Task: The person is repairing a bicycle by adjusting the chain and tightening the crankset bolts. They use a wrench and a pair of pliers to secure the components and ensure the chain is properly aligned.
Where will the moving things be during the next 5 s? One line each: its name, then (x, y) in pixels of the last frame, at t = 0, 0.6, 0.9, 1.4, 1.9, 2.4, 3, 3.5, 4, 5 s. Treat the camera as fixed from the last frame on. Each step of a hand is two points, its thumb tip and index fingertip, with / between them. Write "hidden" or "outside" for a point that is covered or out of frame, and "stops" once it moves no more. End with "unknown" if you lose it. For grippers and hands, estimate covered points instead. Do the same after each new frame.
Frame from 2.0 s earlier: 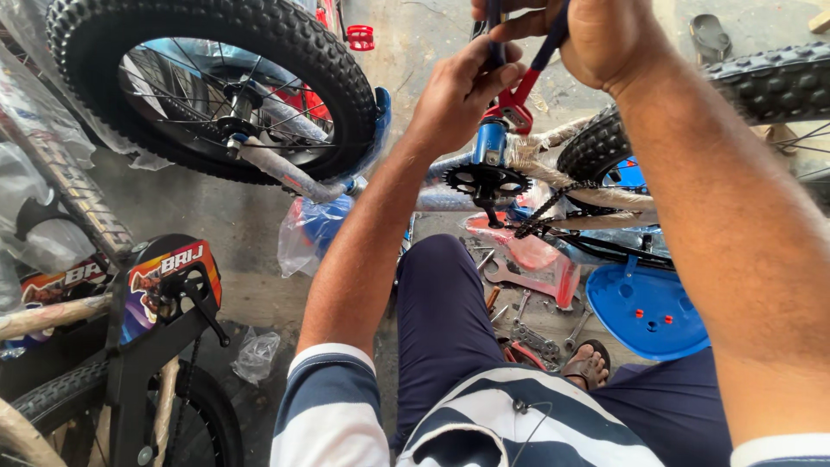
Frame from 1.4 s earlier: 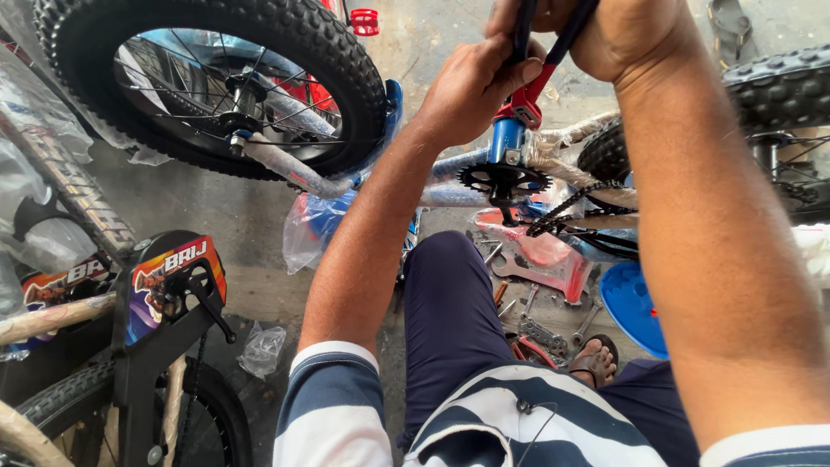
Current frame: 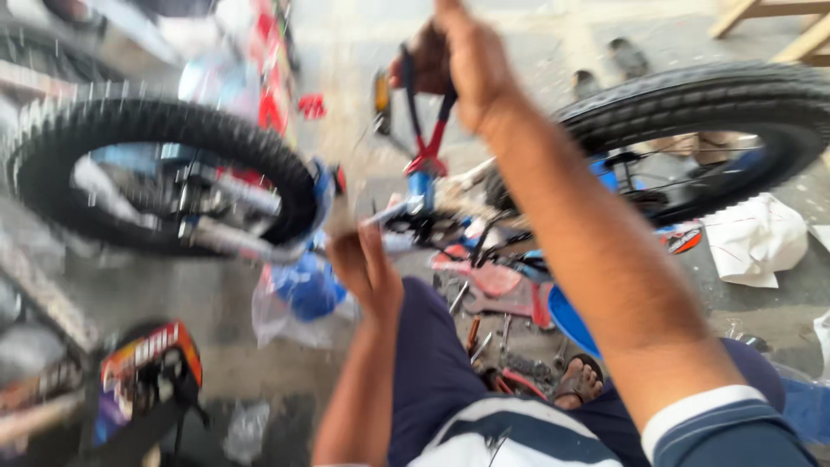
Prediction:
red pliers with dark blue handles: (427, 145) (591, 127) (641, 266) (565, 347) (529, 361) (500, 348) (501, 352) (497, 361) stops
black crankset with chainring and pedal: (421, 223) (422, 236) (413, 238) (412, 226) (423, 219) (428, 229) (415, 225) stops
left hand: (370, 225)/(373, 224) (464, 263)/(460, 266) (428, 265)/(417, 257) (389, 264)/(377, 255) (406, 224)/(385, 229) (416, 222)/(404, 232) (361, 210)/(357, 206) (408, 157)/(412, 174) (395, 166)/(406, 174) (403, 166)/(406, 169)
right hand: outside/(420, 48) outside/(658, 65) outside/(791, 196) (682, 277)/(642, 318) (548, 311)/(547, 342) (504, 325)/(512, 338) (501, 315)/(522, 324) (467, 229)/(461, 215) (404, 181)/(411, 166) (392, 171)/(416, 168)

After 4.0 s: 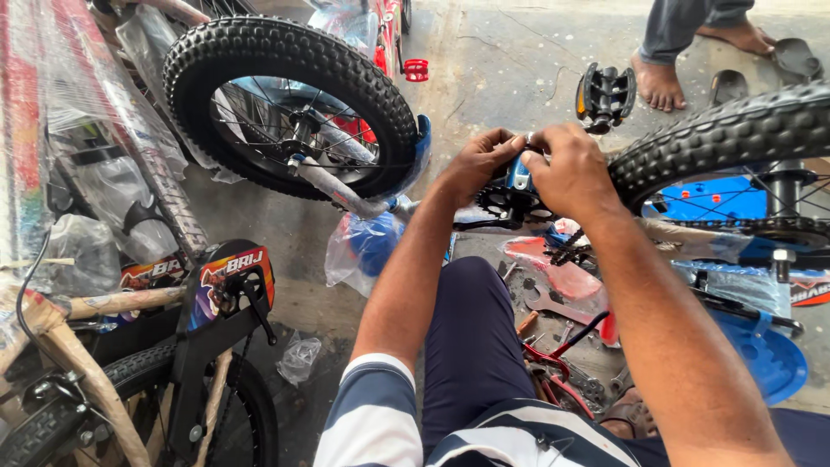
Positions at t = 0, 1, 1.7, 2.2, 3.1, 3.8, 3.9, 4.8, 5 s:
left hand: (518, 138)/(525, 149) (524, 140)/(524, 144) (521, 143)/(522, 150) (532, 138)/(525, 147) (529, 132)/(533, 137) (529, 135)/(529, 139) (539, 141)/(537, 146) (518, 130)/(523, 147) (523, 142)/(533, 145)
right hand: (527, 154)/(536, 141) (523, 140)/(541, 144) (531, 140)/(540, 148) (531, 138)/(551, 140) (557, 121)/(557, 122) (567, 124)/(563, 110) (570, 121)/(570, 118) (568, 128)/(573, 125) (561, 130)/(569, 122)

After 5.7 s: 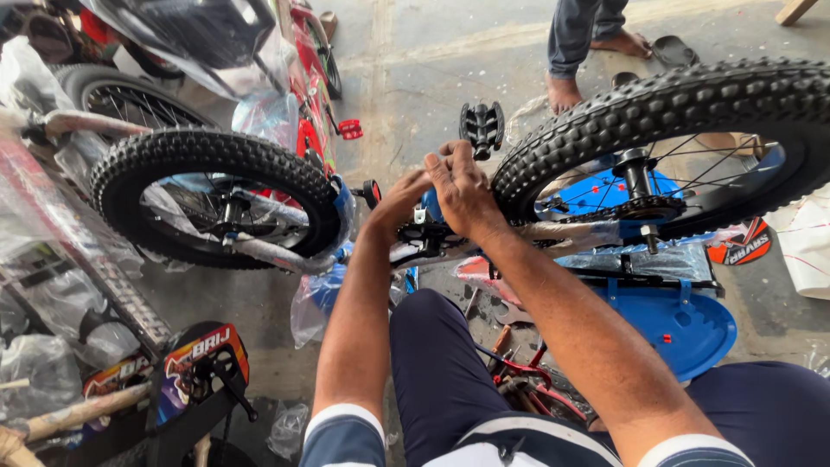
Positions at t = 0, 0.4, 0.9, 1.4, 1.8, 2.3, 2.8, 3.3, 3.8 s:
red pliers with dark blue handles: (527, 368) (527, 368) (527, 368) (527, 368) (527, 368) (527, 368) (527, 368) (517, 354) (520, 357)
left hand: (426, 181)/(425, 176) (420, 174)/(438, 167) (416, 170)/(432, 168) (432, 176)/(436, 174) (428, 169)/(442, 170) (426, 167)/(441, 169) (375, 224)/(378, 218) (432, 260)/(431, 255) (417, 262)/(413, 254)

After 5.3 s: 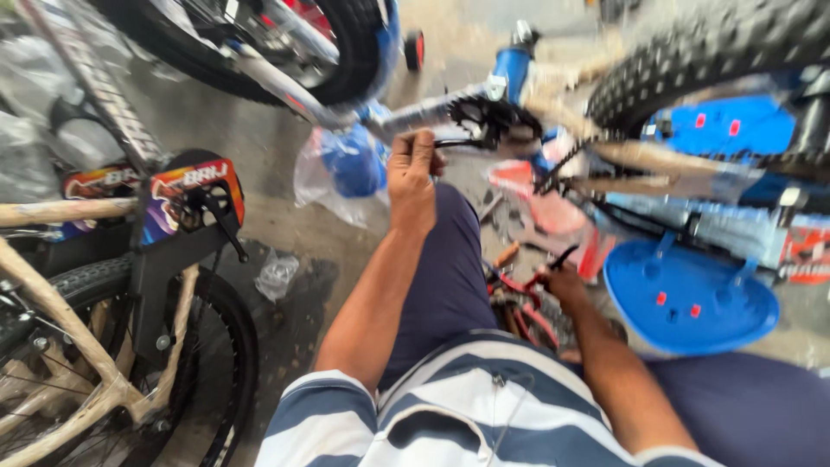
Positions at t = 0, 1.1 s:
red pliers with dark blue handles: (529, 285) (559, 214)
left hand: (429, 128)/(435, 133) (508, 171)/(523, 122)
right hand: (533, 274)/(532, 268) outside/(746, 230)

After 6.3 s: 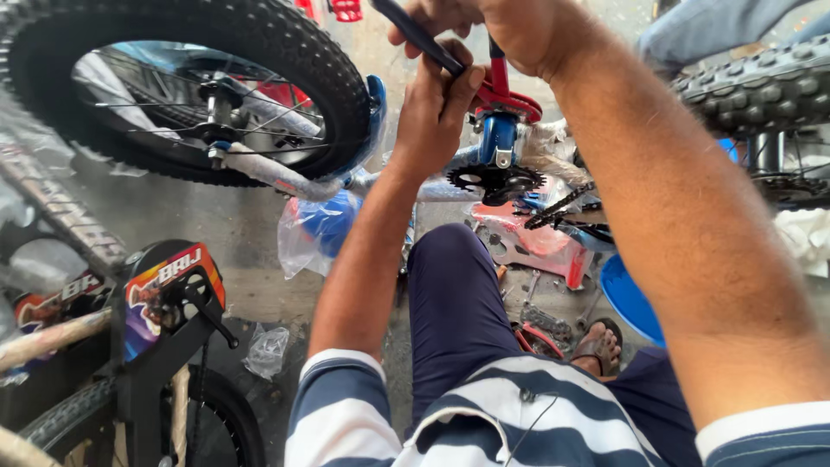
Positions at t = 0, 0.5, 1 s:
red pliers with dark blue handles: (495, 88) (483, 96) (475, 88)
right hand: outside/(421, 22) outside/(419, 9) (420, 34)/(405, 42)

